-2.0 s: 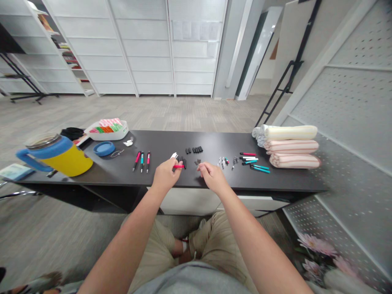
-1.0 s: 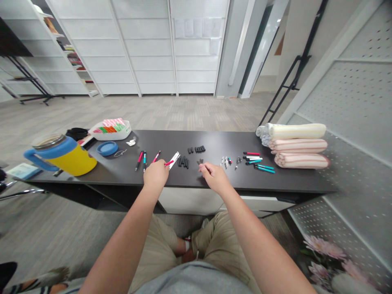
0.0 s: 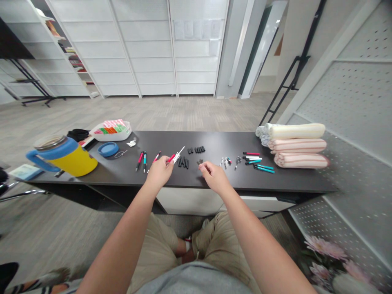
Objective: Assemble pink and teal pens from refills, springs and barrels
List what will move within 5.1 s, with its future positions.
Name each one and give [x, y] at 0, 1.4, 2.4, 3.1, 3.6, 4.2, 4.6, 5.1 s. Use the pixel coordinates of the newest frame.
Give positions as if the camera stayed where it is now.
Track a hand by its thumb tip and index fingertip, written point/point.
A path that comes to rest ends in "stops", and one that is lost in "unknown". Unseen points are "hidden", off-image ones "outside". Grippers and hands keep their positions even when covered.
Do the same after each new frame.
pink pen barrel: [171, 158] [199, 166] [184, 156] [187, 157] [188, 159] [193, 170] [189, 166] [187, 163]
white pen refill: [179, 154] [218, 161] [200, 183] [230, 165] [230, 164] [204, 174] [207, 170] [223, 164]
silver pen clicker part: hidden hidden hidden hidden hidden [205, 177] [198, 169] [193, 167]
left hand: [173, 161]/[171, 163] [199, 170]/[200, 171] [184, 157]/[188, 161] [187, 160]/[191, 163] [187, 161]/[191, 165] [200, 172]/[198, 174] [195, 166]/[194, 171] [193, 163]/[192, 168]
right hand: [200, 166]/[200, 171] [218, 159]/[213, 162] [200, 183]/[195, 183] [226, 169]/[233, 168] [227, 167]/[231, 168] [202, 174]/[204, 173] [204, 172]/[210, 169] [220, 166]/[225, 168]

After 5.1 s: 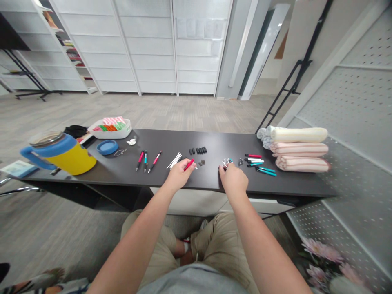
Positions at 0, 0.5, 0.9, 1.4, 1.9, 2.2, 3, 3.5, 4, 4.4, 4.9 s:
pink pen barrel: [189, 164] [188, 163] [194, 167] [196, 167] [198, 170] [198, 170] [199, 169] [197, 168] [199, 170] [198, 170] [193, 168]
white pen refill: [225, 166] [204, 169] [200, 171] [201, 172] [202, 172] [206, 169] [202, 174] [201, 173] [203, 174] [204, 174] [207, 173]
left hand: [195, 164]/[194, 169] [195, 163]/[194, 167] [196, 169]/[197, 172] [196, 170]/[198, 172] [198, 172]/[199, 173] [198, 172]/[200, 173] [197, 172]/[200, 173] [197, 170]/[199, 173] [198, 173]/[200, 174] [198, 172]/[200, 173] [198, 170]/[199, 170]
right hand: [222, 167]/[227, 170] [200, 174]/[202, 175] [197, 173]/[201, 175] [198, 173]/[201, 174] [198, 174]/[202, 174] [200, 175]/[208, 174] [199, 175]/[201, 174] [198, 174]/[201, 174] [199, 175]/[203, 175] [199, 176]/[200, 174] [201, 173]/[202, 173]

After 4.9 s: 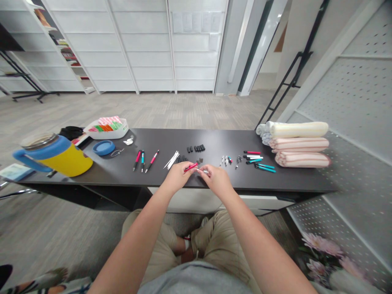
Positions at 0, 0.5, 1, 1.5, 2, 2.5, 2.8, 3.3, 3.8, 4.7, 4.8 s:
pink pen barrel: [191, 167] [193, 169] [191, 166] [191, 166] [192, 166] [193, 167] [193, 166] [198, 168] [200, 171] hidden hidden
left hand: [196, 169]/[197, 169] [198, 170]/[197, 173] [194, 168]/[195, 169] [194, 168]/[195, 168] [194, 168]/[195, 168] [196, 170]/[196, 170] [197, 170]/[197, 169] [200, 171]/[199, 173] [202, 174]/[200, 175] [191, 166]/[195, 167] unknown
right hand: [199, 172]/[200, 171] [200, 170]/[202, 167] [202, 170]/[200, 170] [202, 169]/[201, 169] [200, 170]/[199, 171] [199, 171]/[199, 171] [200, 171]/[199, 172] [209, 171]/[207, 171] [206, 174]/[204, 172] [184, 178]/[176, 175] [191, 180]/[184, 178]

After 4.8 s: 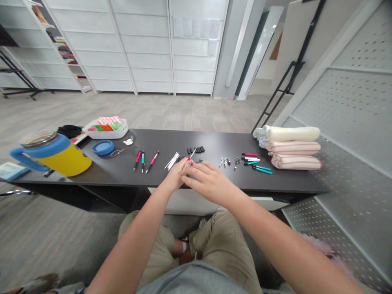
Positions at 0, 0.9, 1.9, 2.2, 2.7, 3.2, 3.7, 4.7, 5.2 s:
white pen refill: hidden [184, 152] [173, 156] stops
small silver pen cap: hidden hidden [205, 166] [195, 162] [195, 164] [195, 165] hidden hidden hidden
right hand: [193, 180]/[186, 178] [230, 165]/[233, 163] [206, 168]/[205, 168] [196, 165]/[197, 164] [196, 166]/[197, 165] [194, 168]/[196, 166] [194, 168]/[193, 169] [195, 167]/[194, 170] [195, 168]/[193, 174]

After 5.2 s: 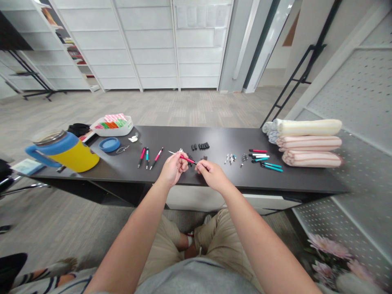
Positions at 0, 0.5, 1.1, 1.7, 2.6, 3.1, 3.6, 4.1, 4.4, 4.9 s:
pink pen barrel: [188, 159] [186, 157] [185, 158] [191, 158] [197, 164] [198, 163] [181, 156] stops
white pen refill: [175, 154] [176, 146] [185, 145] [197, 150] [206, 159] [205, 160] [180, 142] [182, 142] stops
small metal spring: hidden hidden [207, 158] [209, 156] [211, 156] [206, 160] [180, 139] [181, 139] stops
left hand: [181, 151]/[186, 157] [186, 153]/[189, 156] [188, 155]/[191, 159] [195, 160]/[197, 159] [200, 166]/[202, 165] [201, 165]/[203, 166] [182, 152]/[186, 154] [184, 153]/[188, 155] stops
right hand: [198, 165]/[196, 171] [203, 162]/[201, 162] [207, 160]/[206, 158] [209, 157]/[210, 158] [212, 156]/[212, 153] [208, 160]/[209, 156] [193, 167]/[194, 158] [190, 167]/[193, 160] [192, 165]/[194, 163] [196, 162]/[196, 161]

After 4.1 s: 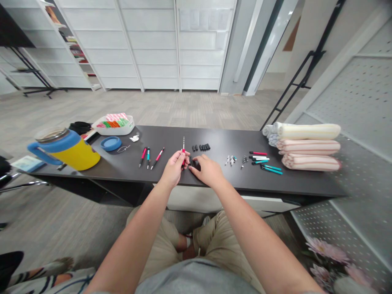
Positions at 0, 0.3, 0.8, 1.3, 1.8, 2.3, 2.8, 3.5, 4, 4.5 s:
pink pen barrel: [183, 154] [184, 155] [185, 155] [186, 155] [190, 156] [197, 163] stops
white pen refill: [184, 143] [185, 144] [186, 144] [188, 145] [195, 148] [206, 158] [204, 159] hidden hidden hidden
small metal spring: [184, 140] [185, 141] [186, 141] [188, 141] [196, 146] [208, 156] hidden hidden hidden hidden
black pen grip section: hidden [193, 164] [194, 164] [204, 157] [214, 150] [218, 151] [210, 153] [206, 156] stops
left hand: [186, 154]/[189, 156] [187, 154]/[190, 156] [187, 154]/[191, 157] [188, 154]/[191, 157] [194, 158]/[196, 160] [201, 166]/[202, 167] stops
right hand: [191, 168]/[194, 161] [193, 166]/[195, 164] [197, 162]/[197, 162] [195, 165]/[195, 165] [211, 152]/[211, 154] [215, 151]/[215, 155] [208, 156]/[208, 160] [203, 160]/[203, 161] [203, 160]/[202, 161] [204, 158]/[202, 157]

